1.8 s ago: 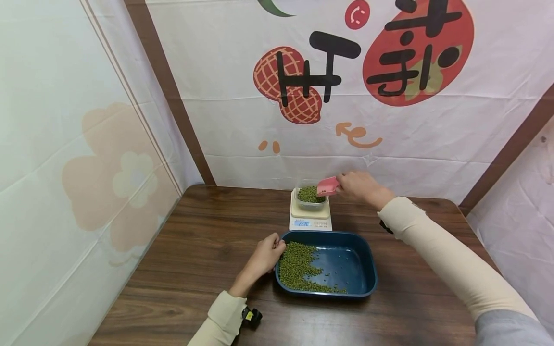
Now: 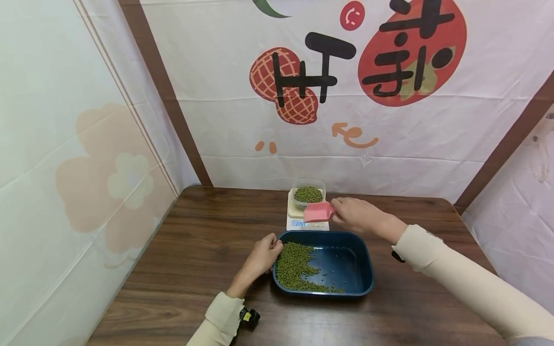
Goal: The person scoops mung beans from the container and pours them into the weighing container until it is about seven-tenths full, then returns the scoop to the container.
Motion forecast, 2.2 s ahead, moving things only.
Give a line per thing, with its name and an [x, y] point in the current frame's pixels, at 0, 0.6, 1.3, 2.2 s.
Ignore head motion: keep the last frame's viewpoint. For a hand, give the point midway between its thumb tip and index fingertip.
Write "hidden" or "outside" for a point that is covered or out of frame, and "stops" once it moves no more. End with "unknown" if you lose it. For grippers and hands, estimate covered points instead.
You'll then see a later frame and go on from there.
pink plastic scoop: [319, 212] [314, 236] [308, 256] [307, 263]
right hand: [323, 214] [319, 237] [314, 256] [315, 266]

